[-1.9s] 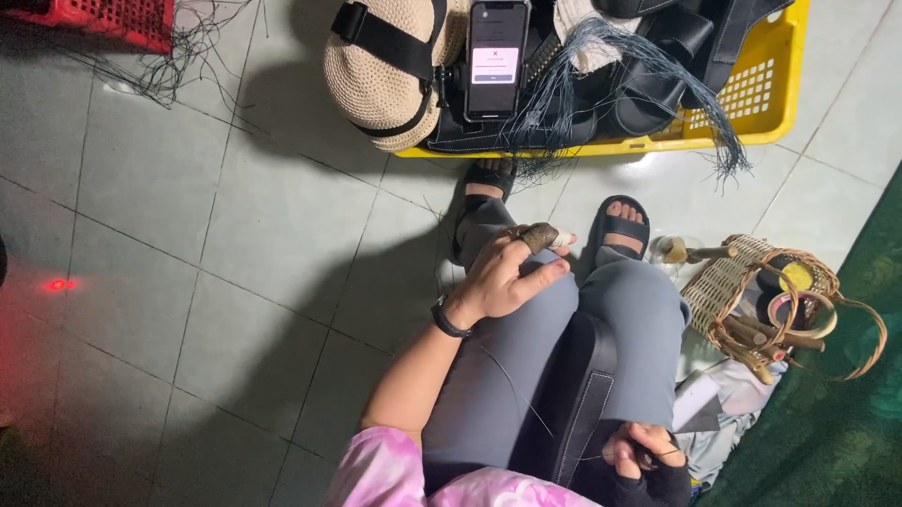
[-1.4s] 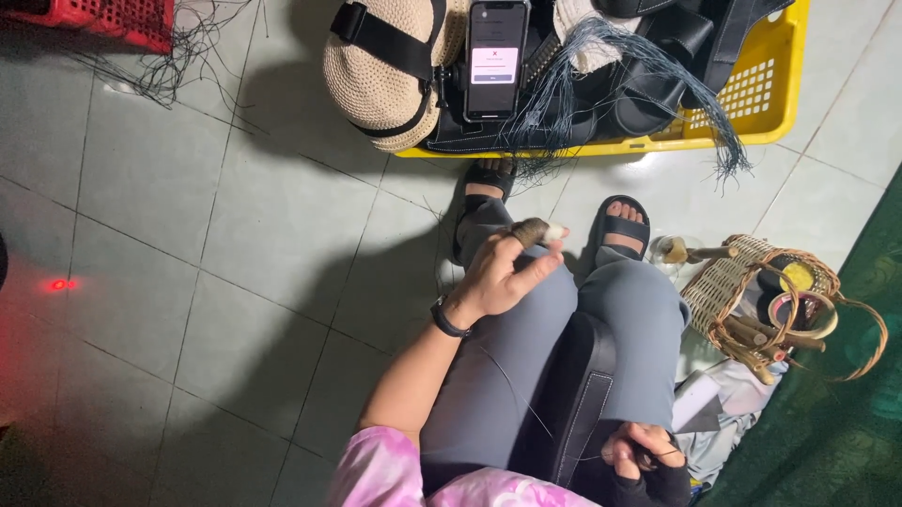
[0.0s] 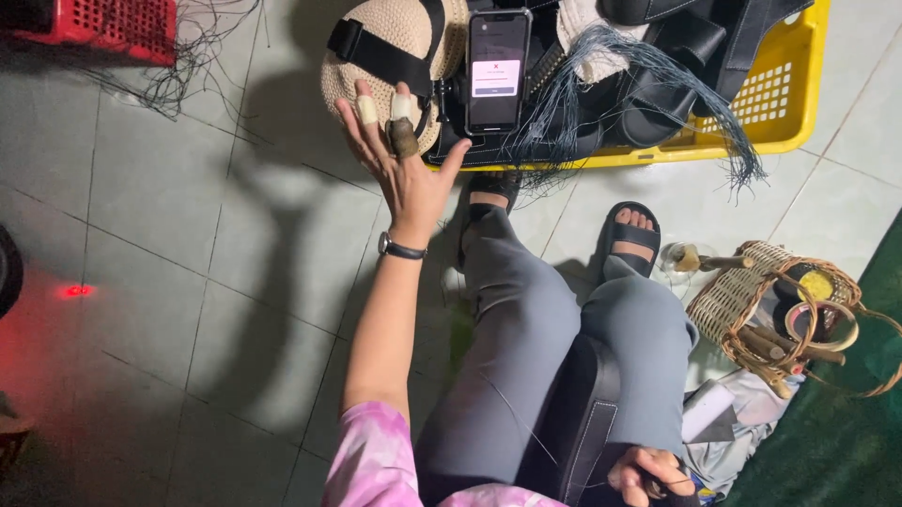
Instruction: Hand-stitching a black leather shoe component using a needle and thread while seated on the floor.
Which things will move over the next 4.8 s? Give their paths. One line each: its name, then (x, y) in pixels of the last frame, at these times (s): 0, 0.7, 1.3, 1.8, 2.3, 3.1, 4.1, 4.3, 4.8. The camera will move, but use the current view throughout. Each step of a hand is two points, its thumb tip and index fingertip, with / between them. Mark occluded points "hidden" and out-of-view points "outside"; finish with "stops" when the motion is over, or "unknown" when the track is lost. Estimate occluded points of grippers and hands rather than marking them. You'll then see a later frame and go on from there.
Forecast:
black leather sandal with white stitching: (581, 420) (581, 420) (582, 422) (582, 431) (578, 422) (567, 408) (591, 398) (586, 400) (589, 407)
wooden-handled stitching awl: (653, 483) (645, 466) (642, 460) (631, 468) (618, 478) (591, 466) (578, 465) stops
strand of sewing thread: (519, 417) (519, 417) (587, 480) outside (570, 474) (487, 412) hidden hidden (545, 452)
left hand: (466, 137)/(405, 89) (487, 248)/(472, 214) outside/(587, 447) outside/(583, 456) outside/(568, 431) (579, 504)/(569, 419) (560, 500)/(570, 416) (536, 473)/(523, 447) (541, 469)/(546, 441)
right hand: (635, 482)/(652, 471) (622, 462)/(633, 433) (626, 467)/(631, 434) (780, 487)/(817, 495) outside/(613, 469) (613, 502)/(586, 449) (584, 505)/(584, 461) stops

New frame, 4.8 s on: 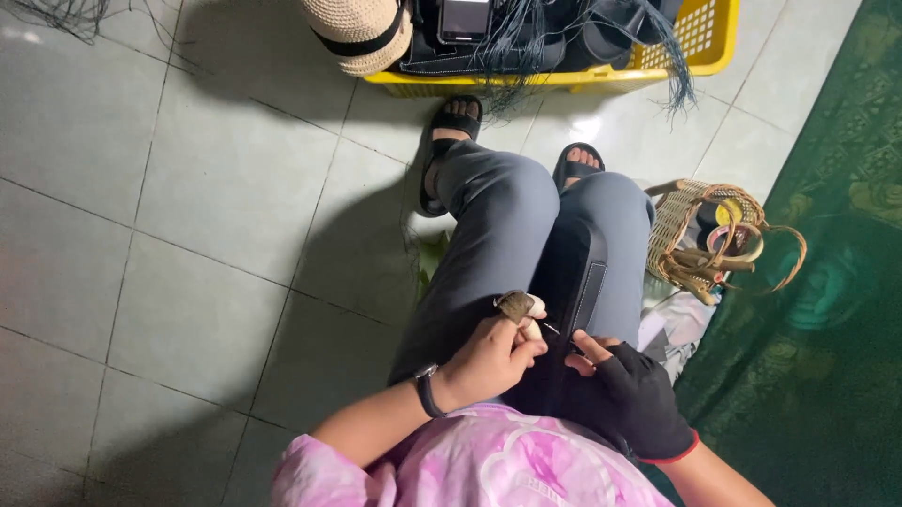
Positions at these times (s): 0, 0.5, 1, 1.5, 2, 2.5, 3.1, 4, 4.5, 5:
black leather sandal with white stitching: (572, 303) (563, 306) (571, 316) (577, 280) hidden hidden hidden hidden hidden hidden
wooden-handled stitching awl: (571, 342) (642, 356) (585, 248) (530, 141) (475, 37) stops
strand of sewing thread: (544, 325) (596, 343) hidden hidden hidden hidden hidden hidden hidden hidden
left hand: (539, 346)/(543, 317) (538, 344)/(550, 320) (610, 259)/(611, 210) (620, 255)/(645, 217) (630, 252)/(628, 237) (627, 255)/(633, 232) (625, 253)/(635, 231) (631, 257)/(625, 240) (629, 258)/(620, 244) (630, 257)/(628, 237)
right hand: (580, 385)/(578, 333) (670, 400)/(648, 347) (795, 219)/(819, 201) (500, 52)/(488, 16) (477, 49)/outside (477, 46)/(485, 7) (487, 52)/(482, 23) (484, 51)/outside (480, 54)/(480, 4) (489, 54)/(491, 34)

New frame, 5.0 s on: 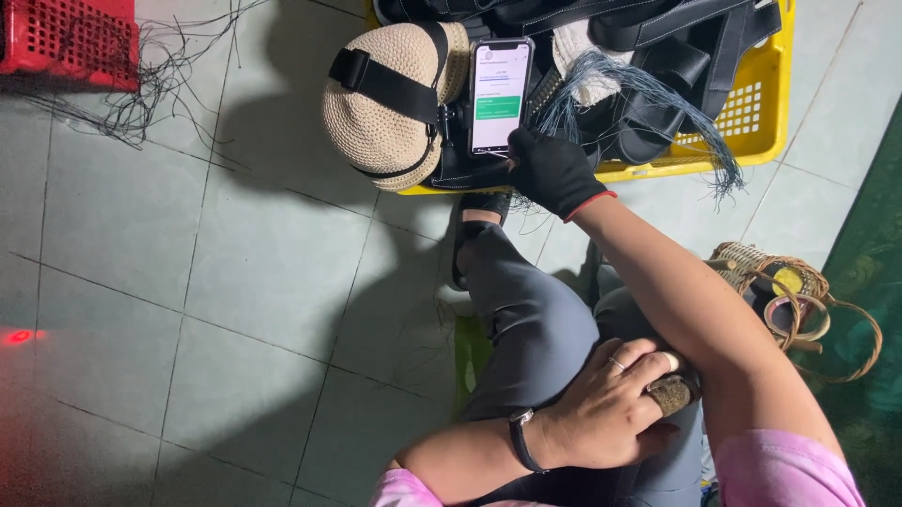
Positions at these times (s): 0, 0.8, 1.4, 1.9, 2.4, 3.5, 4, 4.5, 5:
wooden-handled stitching awl: (503, 156) (500, 158) (499, 158) (498, 159) (497, 159) (498, 160) (506, 152) (568, 96) (554, 37)
left hand: (666, 434)/(664, 406) (667, 434)/(659, 410) (668, 433)/(662, 408) (668, 432)/(670, 403) (667, 431)/(668, 403) (668, 429)/(669, 399) (669, 431)/(675, 394) (659, 426)/(679, 393) (679, 438)/(681, 405)
right hand: (515, 165)/(517, 147) (514, 169)/(518, 156) (515, 168)/(517, 156) (515, 167)/(518, 158) (514, 167)/(517, 154) (513, 168)/(514, 151) (516, 167)/(517, 147) (553, 123)/(548, 97) (555, 67)/(556, 35)

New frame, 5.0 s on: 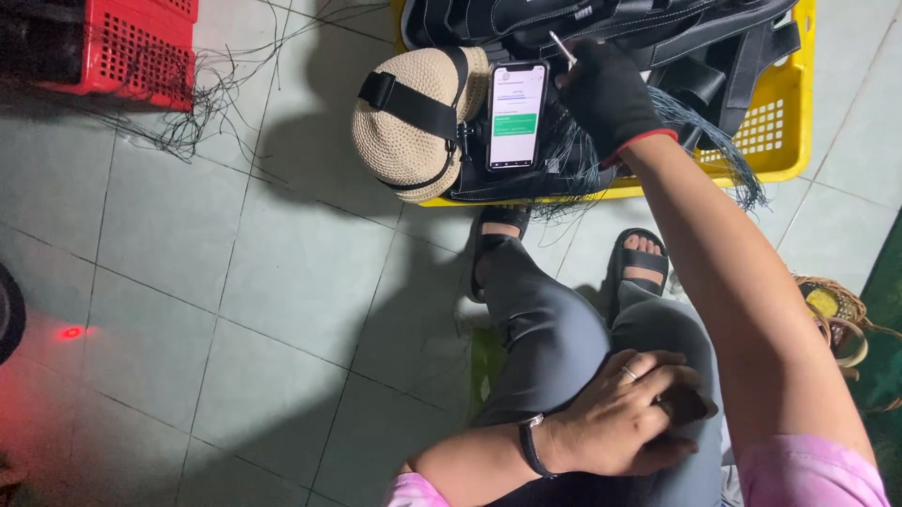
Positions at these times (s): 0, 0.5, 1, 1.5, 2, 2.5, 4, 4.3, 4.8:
black leather sandal with white stitching: hidden hidden hidden hidden hidden (588, 478) (583, 435) (596, 443) (599, 458)
wooden-handled stitching awl: (567, 54) hidden hidden hidden hidden hidden outside outside outside
left hand: (689, 449)/(692, 416) (677, 437)/(689, 412) (683, 436)/(690, 409) (680, 437)/(684, 413) (688, 442)/(701, 404) (681, 475)/(688, 447) outside outside outside
right hand: (567, 81)/(568, 52) (479, 60)/(534, 29) (493, 59)/(532, 31) (487, 60)/(533, 36) (518, 94)/(557, 38) (795, 420)/(829, 388) outside outside outside

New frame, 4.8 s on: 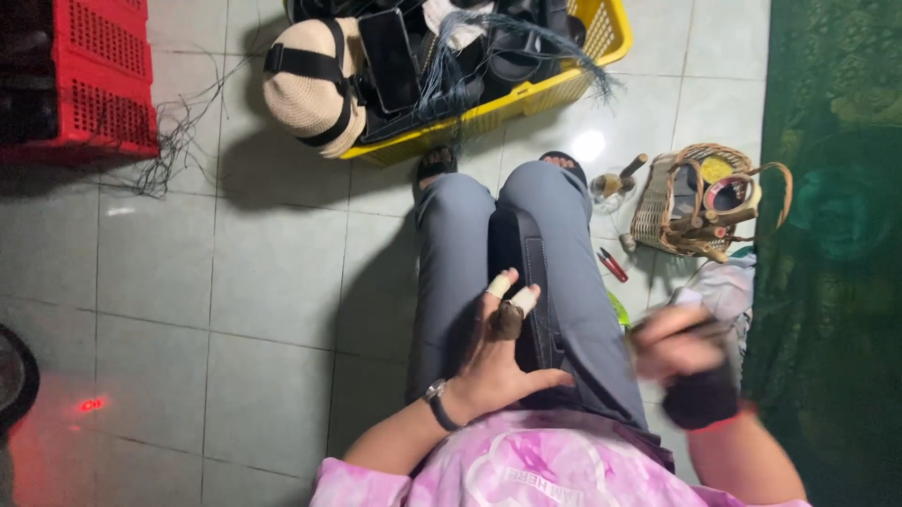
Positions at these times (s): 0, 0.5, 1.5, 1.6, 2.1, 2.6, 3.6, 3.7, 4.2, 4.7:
woven beige hat with strap-mounted phone: (316, 85) (316, 85) (316, 85) (316, 85) (310, 85) (319, 92) (364, 430) (372, 438) (378, 432) (367, 409)
wooden-handled stitching awl: (684, 331) (574, 326) (597, 329) (643, 308) (647, 302) (613, 317) (612, 331) (607, 334) (584, 350) (564, 325)
strand of sewing thread: (544, 336) (542, 335) (503, 301) (476, 286) (502, 306) stops
left hand: (571, 379)/(534, 288) (511, 351)/(474, 342) (444, 227)/(463, 224) (403, 218)/(422, 217) (347, 104)/(275, 70) (312, 73)/(298, 68) (358, 421)/(343, 437) (364, 430)/(351, 444) (352, 411)/(326, 424) (465, 320)/(440, 285)
right hand: (665, 353)/(645, 339) (572, 353)/(549, 295) (580, 343)/(570, 339) (635, 314)/(628, 314) (619, 315)/(618, 294) (589, 325)/(586, 308) (589, 343)/(586, 316) (584, 354)/(591, 314) (591, 370)/(564, 322) (577, 343)/(540, 306)

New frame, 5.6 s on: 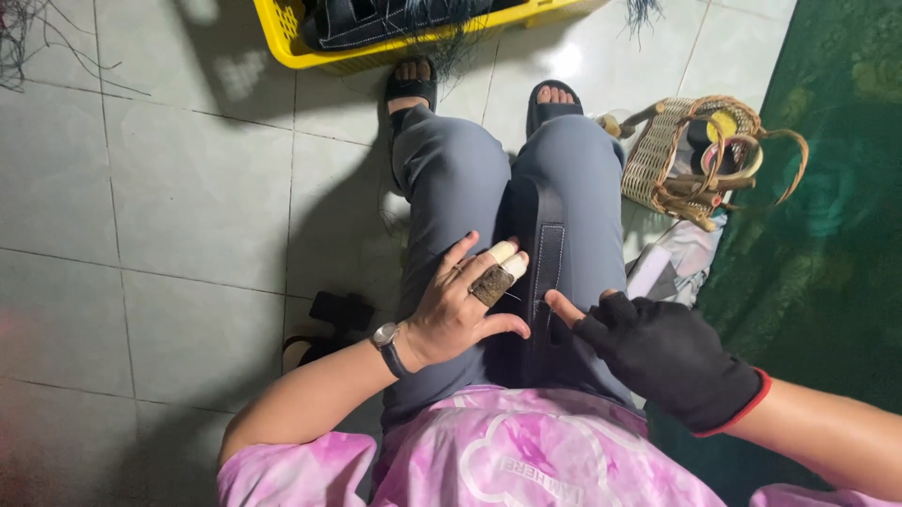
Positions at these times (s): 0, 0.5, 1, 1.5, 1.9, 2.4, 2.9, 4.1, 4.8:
black leather sandal with white stitching: (536, 279) (549, 278) (554, 277) (516, 278) (504, 271) (512, 273) (519, 281) stops
wooden-handled stitching awl: (564, 313) (552, 309) (542, 314) (580, 347) (579, 340) (584, 313) hidden (575, 315) (572, 310)
strand of sewing thread: (510, 296) (515, 298) (519, 300) (564, 304) (555, 308) (538, 309) (533, 308) (503, 286) hidden
left hand: (530, 330)/(523, 258) (522, 334)/(509, 263) (498, 314)/(498, 293) (539, 316)/(549, 311) (544, 324)/(529, 339) (541, 321)/(512, 333) (524, 332)/(495, 292) (476, 246)/(461, 210) (530, 330)/(528, 240)
right hand: (607, 332)/(555, 289) (579, 348)/(553, 299) (548, 335)/(540, 298) (626, 384)/(565, 327) (599, 362)/(572, 340) (585, 334)/(578, 314) (621, 346)/(599, 313) (580, 339)/(551, 295) (586, 326)/(546, 284)

